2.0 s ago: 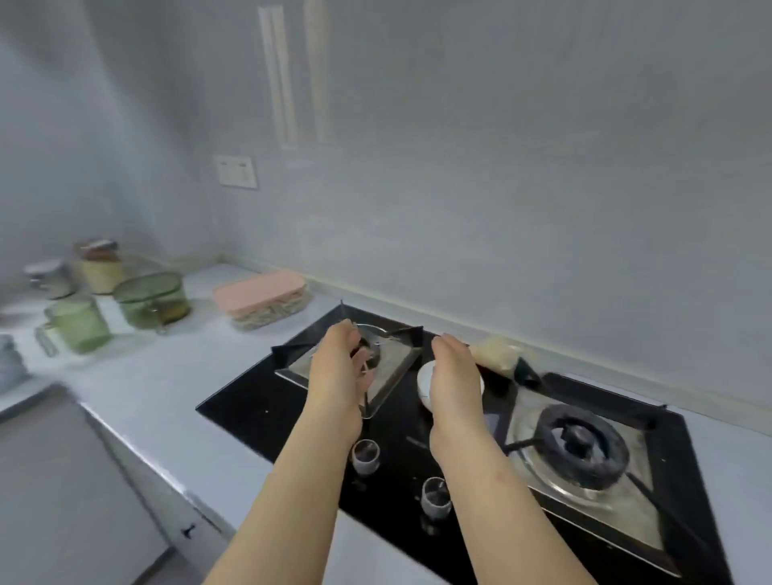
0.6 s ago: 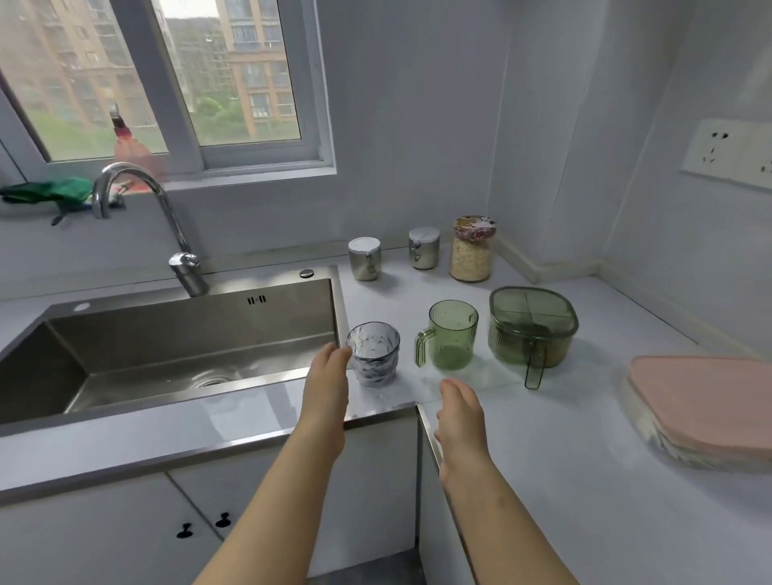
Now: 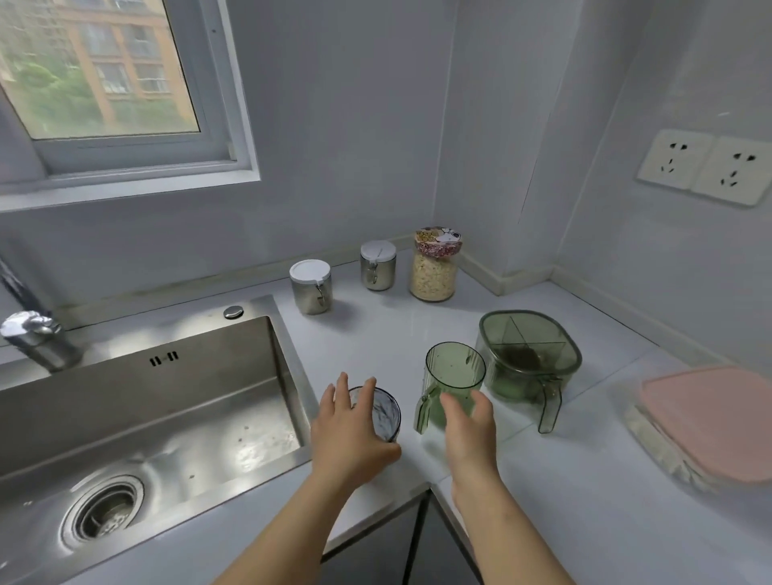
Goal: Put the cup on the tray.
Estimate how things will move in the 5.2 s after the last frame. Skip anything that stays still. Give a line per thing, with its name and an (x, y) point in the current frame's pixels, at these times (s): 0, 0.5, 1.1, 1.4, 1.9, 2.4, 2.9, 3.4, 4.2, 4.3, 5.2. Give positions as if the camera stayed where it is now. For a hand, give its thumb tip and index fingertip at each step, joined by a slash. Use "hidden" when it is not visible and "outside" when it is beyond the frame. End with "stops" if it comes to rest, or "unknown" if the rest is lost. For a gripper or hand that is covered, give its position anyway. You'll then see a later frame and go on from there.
gray textured glass tumbler: (378, 416) (381, 404) (379, 406) (376, 405) (364, 408) (363, 406) (382, 389) (513, 462) hidden hidden hidden
green ribbed mug: (454, 380) (453, 379) (428, 394) (428, 397) (429, 397) (428, 397) (479, 395) (621, 576) hidden hidden hidden
left hand: (394, 437)/(369, 365) (398, 417)/(379, 356) (394, 427)/(383, 362) (399, 426)/(378, 360) (393, 434)/(352, 383) (398, 420)/(356, 385) (405, 385)/(397, 363) (538, 465)/(562, 445) unknown
right hand: (439, 392)/(464, 385) (419, 398)/(414, 413) (437, 413)/(437, 418) (440, 406)/(445, 418) (441, 407)/(445, 415) (448, 412)/(443, 423) (493, 412)/(488, 421) outside unknown

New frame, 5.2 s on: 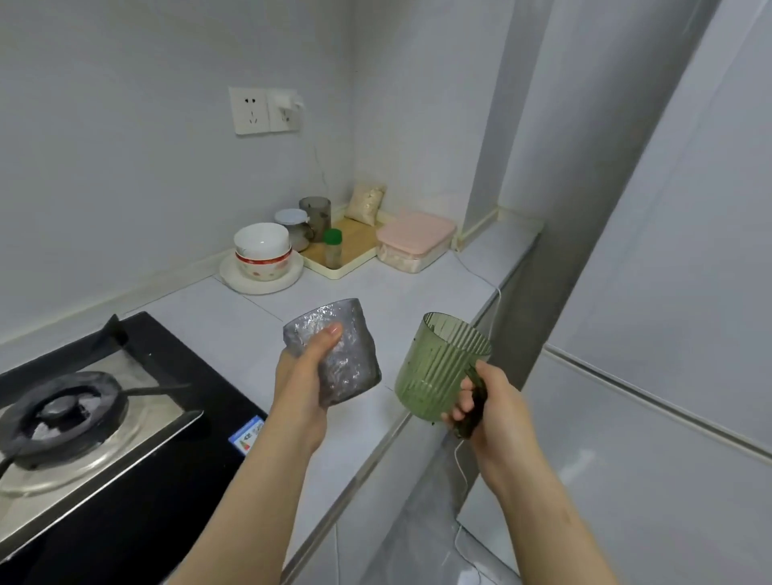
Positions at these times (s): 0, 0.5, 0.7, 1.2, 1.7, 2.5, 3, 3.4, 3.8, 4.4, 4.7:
gray textured glass tumbler: (335, 352) (311, 260) (316, 229) (318, 183) (316, 183) (334, 172) (337, 169) (367, 175) (373, 209) (348, 216) (337, 227)
green ribbed mug: (440, 367) (392, 259) (383, 223) (370, 187) (342, 200) (354, 166) stops
left hand: (342, 328)/(337, 319) (319, 241)/(306, 237) (325, 212)/(311, 210) (329, 167)/(308, 175) (330, 169)/(303, 178) (357, 181)/(317, 165) (356, 190)/(325, 157) (340, 193)/(325, 171) (341, 211)/(336, 193) (332, 204)/(305, 202) (327, 204)/(302, 201)
right hand: (472, 365)/(464, 386) (410, 258)/(406, 264) (397, 223)/(395, 227) (374, 194)/(372, 195) (346, 205)/(343, 212) (332, 165)/(325, 157) (335, 181)/(328, 152) (357, 177)/(366, 155) (366, 211)/(368, 189) (347, 221)/(336, 197) (337, 236)/(323, 213)

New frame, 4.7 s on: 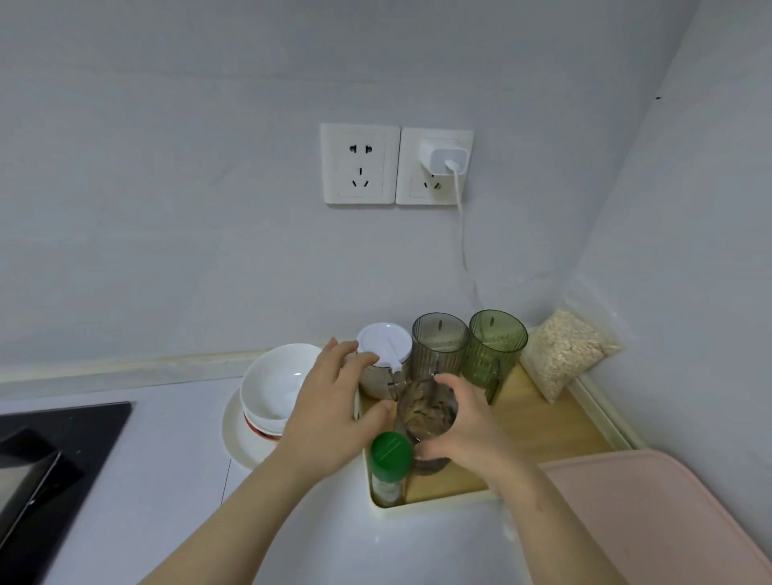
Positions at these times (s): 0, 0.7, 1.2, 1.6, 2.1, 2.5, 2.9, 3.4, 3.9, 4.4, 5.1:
gray textured glass tumbler: (427, 422) (424, 425) (454, 428) (457, 422) (483, 404) (419, 297) (389, 322) (393, 340) (389, 342) (390, 344) (356, 373)
glass spice jar with white lid: (385, 357) (385, 357) (389, 366) (395, 372) (399, 407) stops
left hand: (388, 405)/(378, 348) (390, 396)/(389, 360) (385, 390)/(404, 323) (385, 400)/(403, 336) (407, 423)/(407, 377) (417, 338)/(412, 242) (400, 342)/(372, 271) (406, 366)/(375, 320) (399, 361)/(367, 318) (390, 342)/(373, 308) (241, 392)/(240, 349)
right hand: (408, 450)/(426, 373) (406, 453)/(424, 372) (439, 457)/(456, 373) (440, 448)/(460, 367) (464, 422)/(488, 347) (394, 320)/(433, 245) (428, 305)/(450, 286) (440, 347)/(443, 335) (439, 351)/(431, 347) (413, 385)/(417, 369) (365, 352)/(387, 326)

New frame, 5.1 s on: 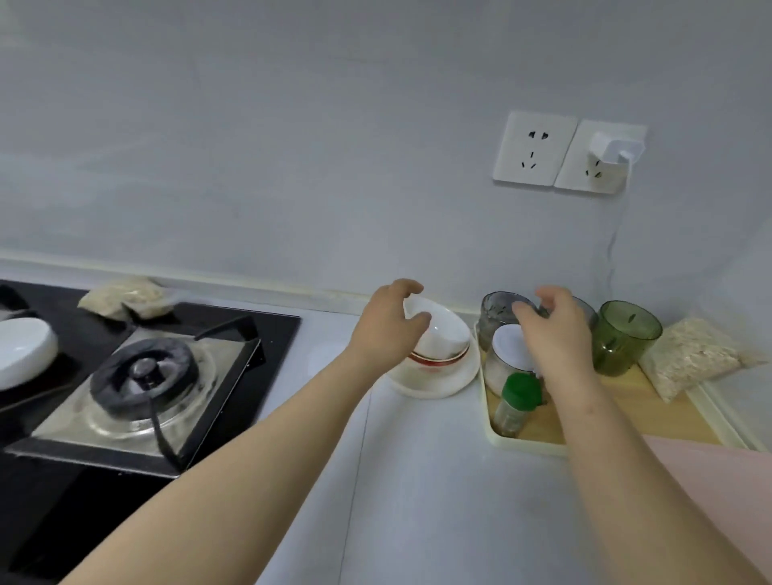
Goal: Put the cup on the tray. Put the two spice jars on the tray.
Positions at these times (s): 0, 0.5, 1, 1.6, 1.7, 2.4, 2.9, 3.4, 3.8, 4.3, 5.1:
left hand: (425, 308)/(421, 279) outside unknown
right hand: (518, 299)/(534, 285) outside outside outside outside outside outside outside outside outside outside

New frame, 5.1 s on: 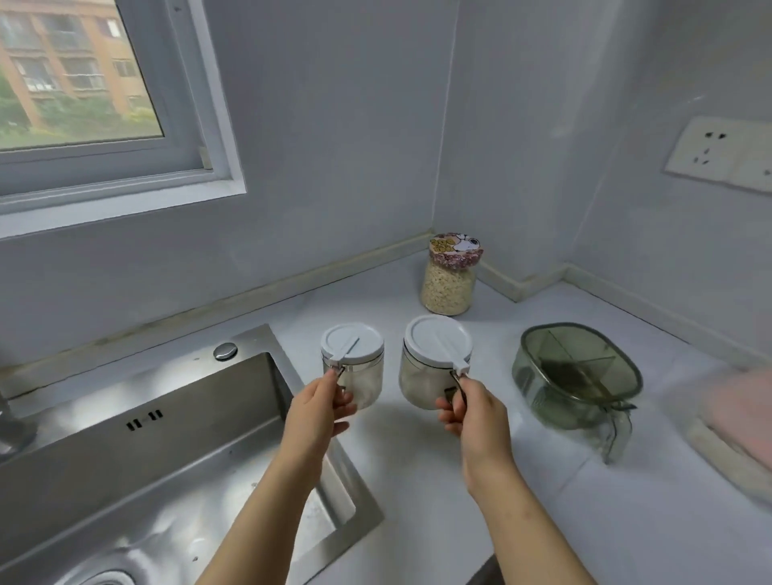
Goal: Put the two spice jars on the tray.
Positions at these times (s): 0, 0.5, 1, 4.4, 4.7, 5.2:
glass spice jar with white lid: (353, 363) (726, 502) hidden hidden hidden hidden
glass spice jar with white lid: (434, 361) outside hidden hidden hidden hidden
left hand: (331, 368)/(344, 393) (689, 499)/(712, 569) unknown
right hand: (459, 381)/(460, 410) outside unknown

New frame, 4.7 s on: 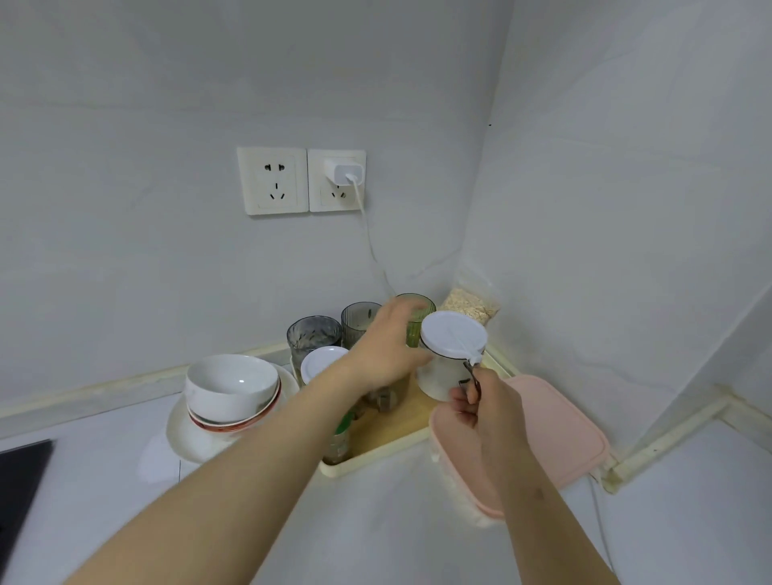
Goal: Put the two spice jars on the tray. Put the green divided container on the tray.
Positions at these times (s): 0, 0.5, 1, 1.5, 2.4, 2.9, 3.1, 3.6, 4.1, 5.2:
glass spice jar with white lid: (450, 353) (449, 339) (450, 330) (443, 360) (431, 356) (431, 356) (431, 356) (431, 356) hidden hidden
left hand: (429, 349)/(429, 299) (444, 354)/(459, 303) (451, 344)/(456, 294) (448, 373)/(447, 320) (405, 382)/(414, 334) (400, 378)/(403, 334) (402, 381)/(400, 330) (261, 354)/(244, 312) unknown
right hand: (467, 367)/(468, 394) (477, 352)/(479, 373) (480, 343)/(480, 351) (483, 383)/(483, 374) (462, 373)/(463, 343) (432, 381)/(436, 348) (435, 378)/(444, 345) (312, 356)/(319, 326) outside unknown

